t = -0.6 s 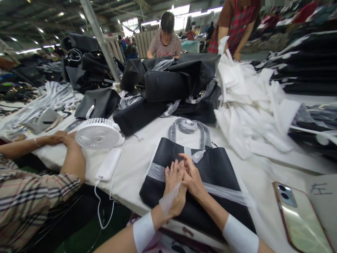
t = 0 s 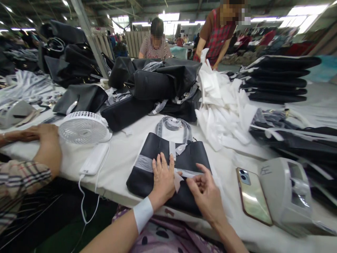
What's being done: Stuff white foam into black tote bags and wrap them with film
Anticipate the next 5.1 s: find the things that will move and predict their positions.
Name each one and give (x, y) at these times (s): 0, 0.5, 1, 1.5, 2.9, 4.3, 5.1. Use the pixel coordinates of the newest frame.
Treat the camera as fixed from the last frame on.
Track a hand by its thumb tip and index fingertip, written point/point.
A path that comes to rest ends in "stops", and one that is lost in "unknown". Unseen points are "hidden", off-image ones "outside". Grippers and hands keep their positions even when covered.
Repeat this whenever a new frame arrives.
clear plastic film strip: (176, 174) (178, 173) (177, 172) (176, 174) (165, 171) stops
left hand: (177, 170)/(172, 155) (177, 173)/(171, 154) (180, 177)/(172, 157) (179, 178)/(171, 156) (203, 213)/(199, 182) unknown
right hand: (191, 174)/(197, 163) (186, 172)/(185, 165) (195, 173)/(193, 165) (193, 176)/(195, 165) (262, 177)/(260, 171) (326, 249)/(312, 250) (241, 213)/(238, 215)

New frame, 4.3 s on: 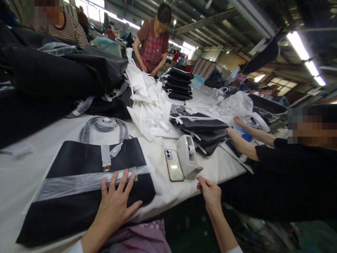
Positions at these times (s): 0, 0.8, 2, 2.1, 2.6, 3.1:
right hand: (199, 175)/(196, 179) (160, 181)/(160, 183) (127, 167)/(142, 166) (128, 167)/(144, 165) (141, 162)/(153, 166) (147, 158)/(155, 165)

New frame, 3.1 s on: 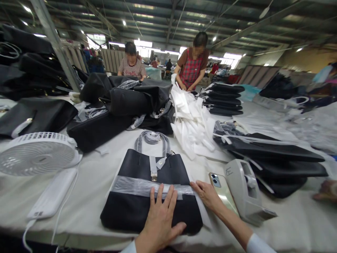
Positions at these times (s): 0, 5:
black tote bag: (157, 96) (170, 33)
left hand: (182, 222)/(178, 191) outside/(139, 8)
right hand: (191, 181)/(200, 192) (225, 169)/(228, 160)

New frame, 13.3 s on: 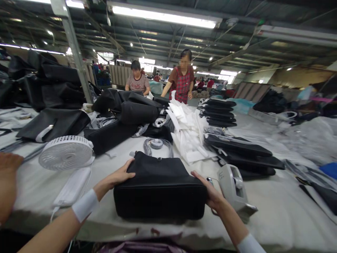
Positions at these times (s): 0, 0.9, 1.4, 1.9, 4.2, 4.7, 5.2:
black tote bag: (159, 186) (161, 190) (160, 187) (159, 185) hidden (159, 185) (164, 192)
white foam strip: hidden hidden hidden hidden (230, 121) (209, 112) (159, 166)
left hand: (136, 172)/(134, 160) (129, 195)/(130, 184) (135, 177)/(131, 178) (140, 157)/(135, 160) unknown

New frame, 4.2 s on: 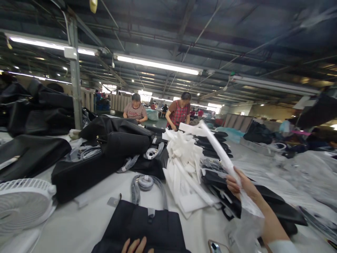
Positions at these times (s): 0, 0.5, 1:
white foam strip: (224, 158) (200, 148) (142, 221)
right hand: (230, 167)/(229, 177) (216, 173)/(217, 169) (167, 234)/(163, 226)

